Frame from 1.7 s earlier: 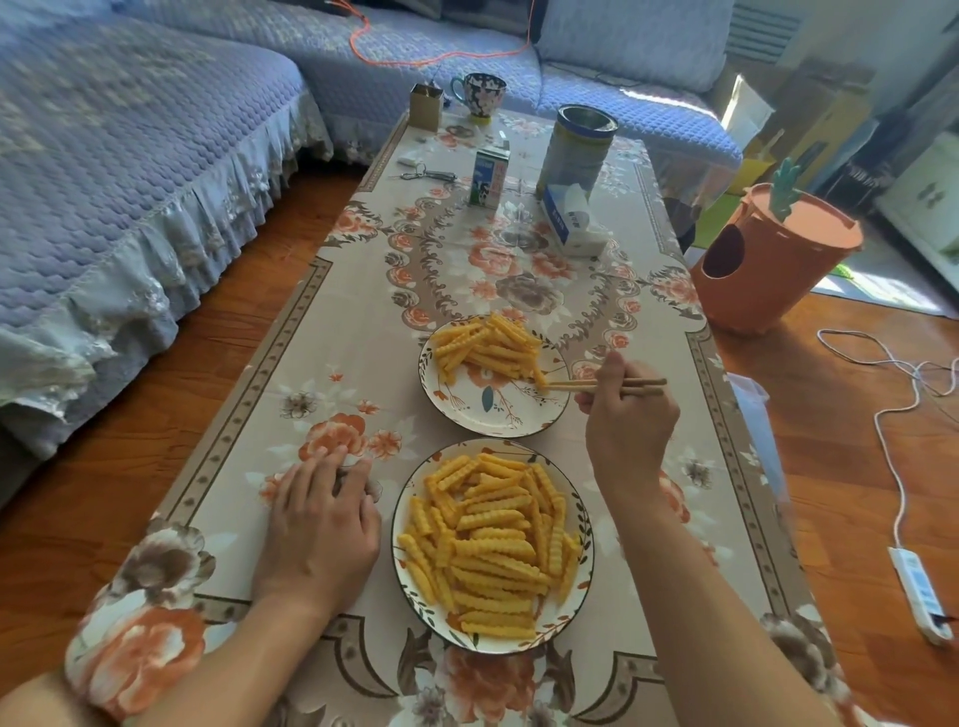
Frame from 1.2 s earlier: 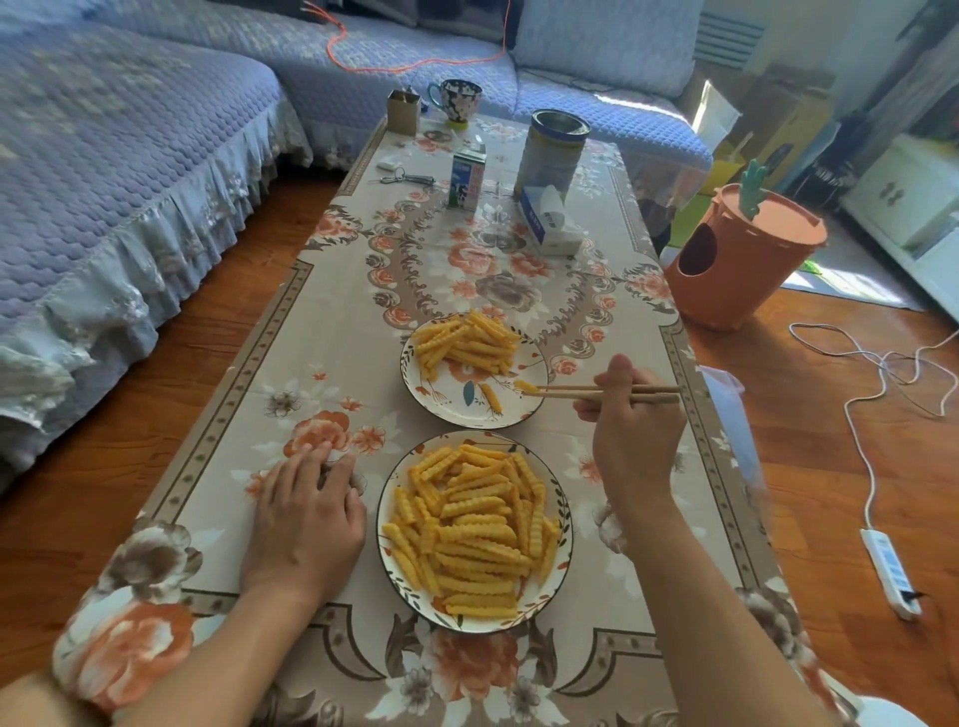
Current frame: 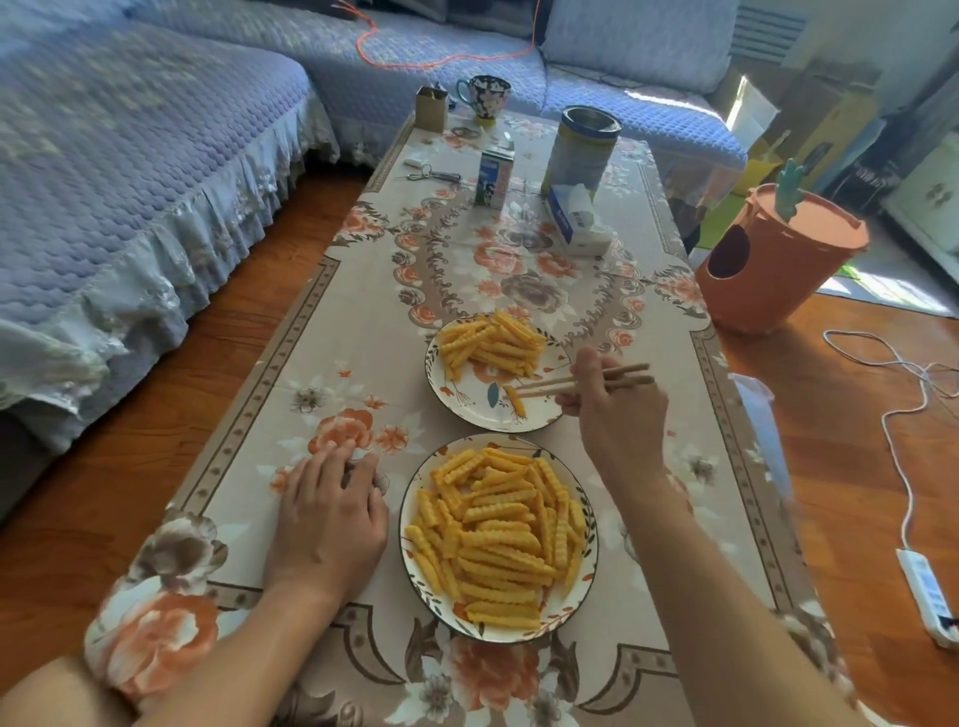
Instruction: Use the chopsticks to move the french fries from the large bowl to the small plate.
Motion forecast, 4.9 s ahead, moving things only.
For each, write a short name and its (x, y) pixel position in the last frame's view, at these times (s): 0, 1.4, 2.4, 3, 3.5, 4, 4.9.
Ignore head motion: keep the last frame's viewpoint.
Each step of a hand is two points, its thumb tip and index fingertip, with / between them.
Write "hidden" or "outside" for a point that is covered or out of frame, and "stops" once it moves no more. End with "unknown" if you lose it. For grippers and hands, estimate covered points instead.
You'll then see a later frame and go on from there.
pair of wooden chopsticks: (581, 382) (662, 527) (686, 520) (689, 502) (524, 353) (524, 353) (708, 533)
crinkle-cut french fry: (515, 400) (560, 610) hidden (557, 601) (557, 601) (557, 601) hidden
right hand: (593, 344)/(570, 370) (654, 452)/(643, 508) (684, 452)/(664, 508) (694, 433)/(672, 484) (528, 317)/(508, 354) (534, 309)/(508, 346) (716, 453)/(690, 518)

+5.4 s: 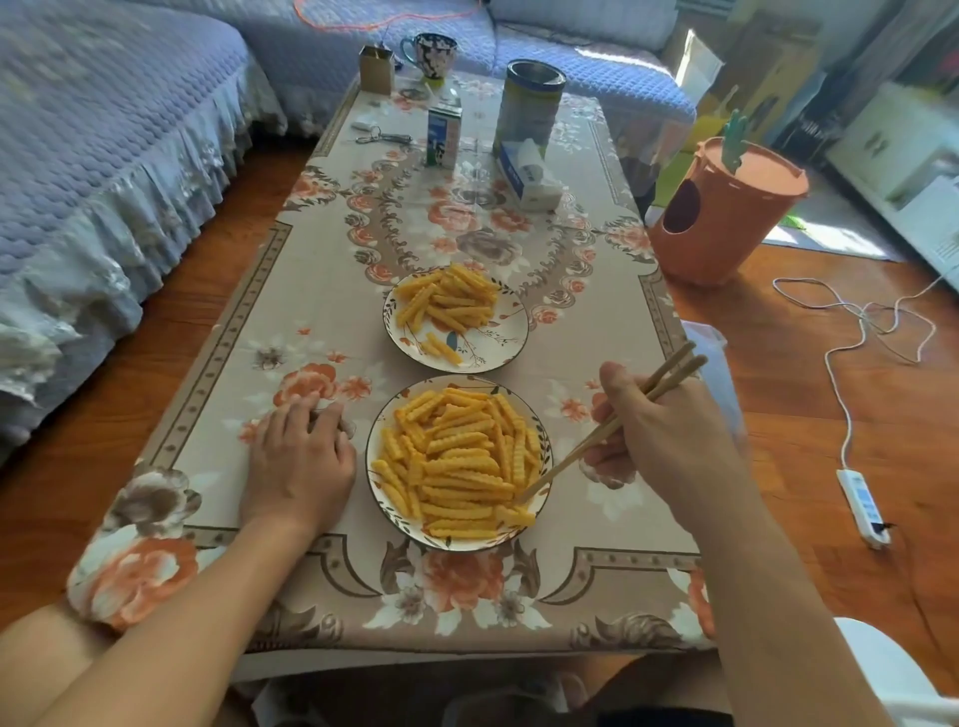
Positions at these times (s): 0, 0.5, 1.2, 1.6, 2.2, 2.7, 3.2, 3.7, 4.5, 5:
pair of wooden chopsticks: (613, 426) (579, 429) (483, 315) (571, 343) (600, 425) (593, 409) (520, 321) (554, 370) (505, 294) (587, 314)
crinkle-cut french fry: (444, 349) (444, 349) (444, 349) (444, 349) (444, 349) (444, 349) (465, 349) (459, 450) stops
right hand: (604, 362)/(594, 415) (571, 366)/(567, 419) (485, 282)/(469, 310) (581, 281)/(559, 336) (583, 371)/(580, 415) (577, 357)/(574, 401) (518, 282)/(502, 315) (551, 312)/(539, 365) (504, 264)/(489, 290) (611, 259)/(574, 307)

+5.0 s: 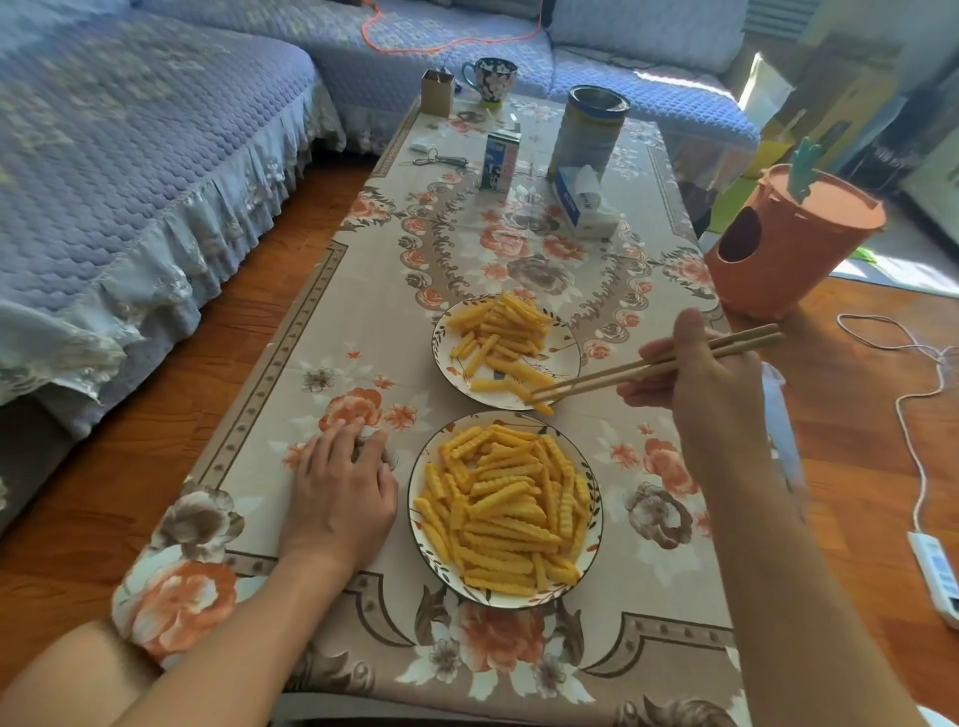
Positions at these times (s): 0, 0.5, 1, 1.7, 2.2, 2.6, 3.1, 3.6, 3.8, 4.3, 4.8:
pair of wooden chopsticks: (656, 366) (640, 415) (640, 425) (608, 353) (647, 381) (629, 419) (608, 353) (643, 357) (656, 411) (642, 378) (603, 366)
crinkle-cut french fry: (530, 397) (506, 469) (507, 471) hidden hidden hidden hidden hidden hidden hidden hidden
long crinkle-cut french fry: (520, 372) (520, 372) (520, 372) (520, 372) (520, 372) (520, 372) (516, 369) (510, 390) (493, 470) (506, 509) (506, 509)
right hand: (687, 309)/(641, 356) (647, 353)/(626, 397) (646, 355)/(620, 413) (613, 316)/(594, 337) (664, 315)/(630, 374) (631, 362)/(615, 405) (610, 315)/(592, 337) (670, 302)/(631, 348) (674, 345)/(643, 402) (648, 332)/(625, 360) (617, 321)/(589, 357)

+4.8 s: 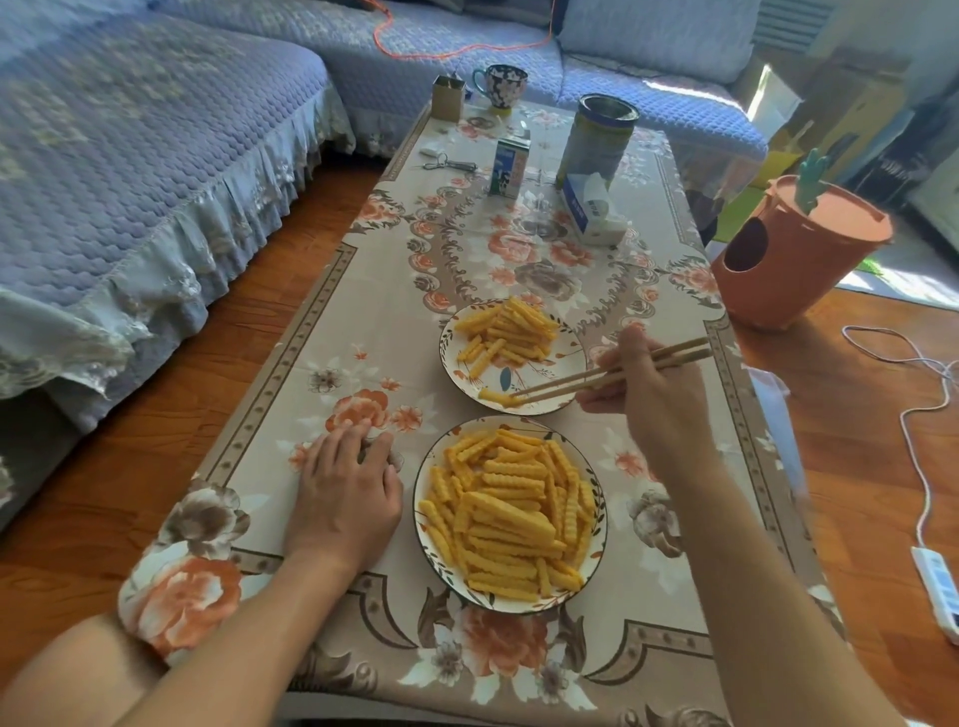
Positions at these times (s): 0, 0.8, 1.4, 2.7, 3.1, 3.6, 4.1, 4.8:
pair of wooden chopsticks: (611, 373) (668, 408) (567, 330) (582, 348) (539, 327) (596, 376) (599, 359) (580, 350)
crinkle-cut french fry: hidden hidden hidden hidden hidden (463, 355) (463, 355) (468, 394)
right hand: (626, 329)/(598, 364) (668, 360)/(646, 395) (573, 293)/(554, 327) (595, 305)/(572, 335) (541, 286)/(523, 326) (620, 312)/(586, 364) (616, 306)/(587, 345) (605, 295)/(568, 345)

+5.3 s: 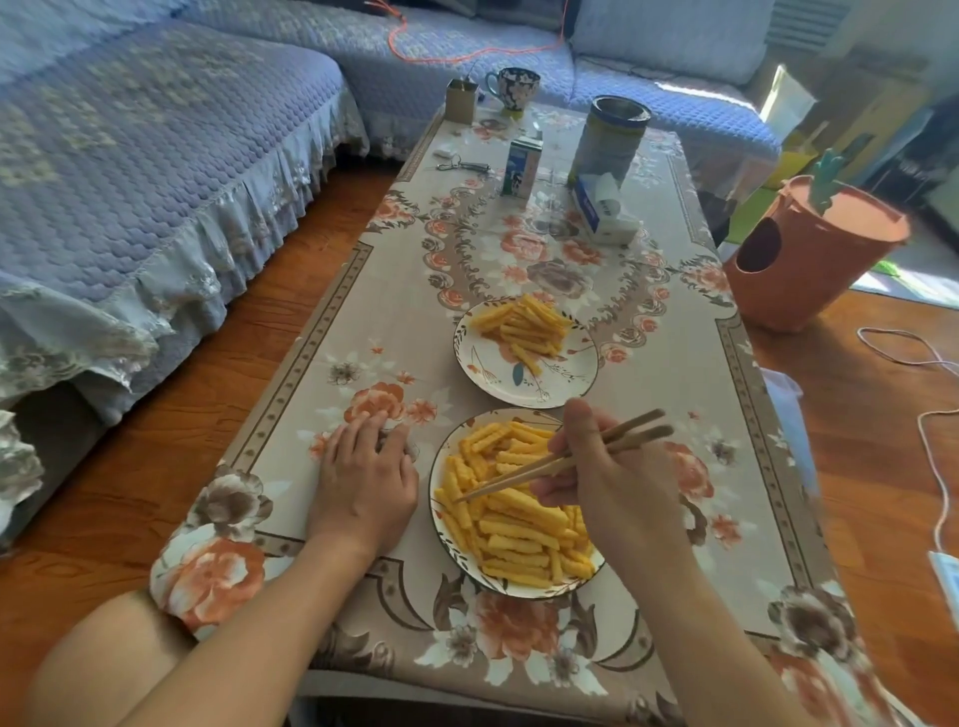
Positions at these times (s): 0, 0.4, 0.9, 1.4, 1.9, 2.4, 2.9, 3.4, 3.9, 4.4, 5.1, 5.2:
pair of wooden chopsticks: (565, 460) (621, 339) (622, 350) (578, 458) (607, 339) (601, 341) (663, 374) (710, 359) (611, 330) (601, 377) (633, 337) (623, 334)
thin crinkle-cut french fry: (526, 360) (526, 360) (506, 382) (460, 496) hidden hidden hidden hidden hidden hidden hidden hidden
crinkle-cut french fry: hidden hidden hidden hidden hidden (525, 357) (525, 432) hidden hidden hidden hidden hidden
right hand: (576, 398)/(549, 449) (642, 296)/(612, 326) (657, 296)/(613, 342) (585, 399)/(558, 443) (625, 306)/(601, 325) (614, 302)/(593, 328) (676, 314)/(650, 364) (726, 308)/(693, 347) (629, 290)/(606, 319) (625, 322)/(594, 368) (656, 296)/(628, 323) (644, 298)/(621, 322)

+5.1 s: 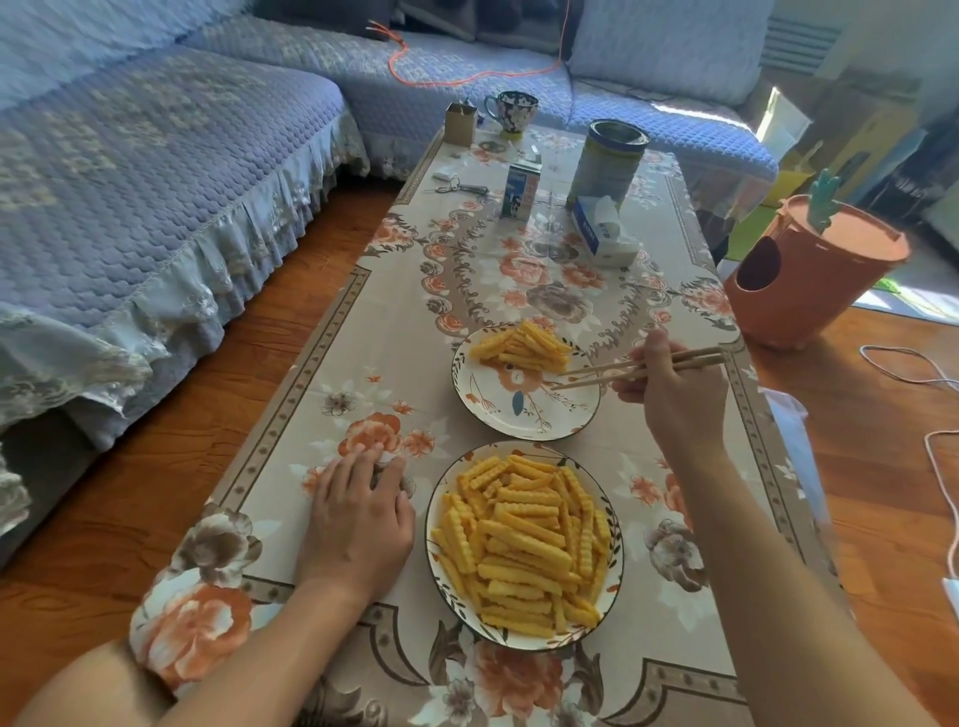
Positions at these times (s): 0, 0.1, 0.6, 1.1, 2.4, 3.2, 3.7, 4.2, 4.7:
pair of wooden chopsticks: (635, 370) (625, 366) (626, 354) (626, 346) (687, 440) (657, 390) (688, 390) (588, 365) (585, 369)
crinkle-cut french fry: hidden hidden hidden hidden hidden hidden hidden (502, 385) (508, 411)
right hand: (658, 328)/(630, 355) (647, 330)/(623, 354) (650, 316)/(621, 342) (648, 305)/(618, 336) (707, 376)/(679, 423) (685, 330)/(644, 379) (704, 332)/(674, 376) (589, 327)/(572, 358) (587, 329)/(573, 364)

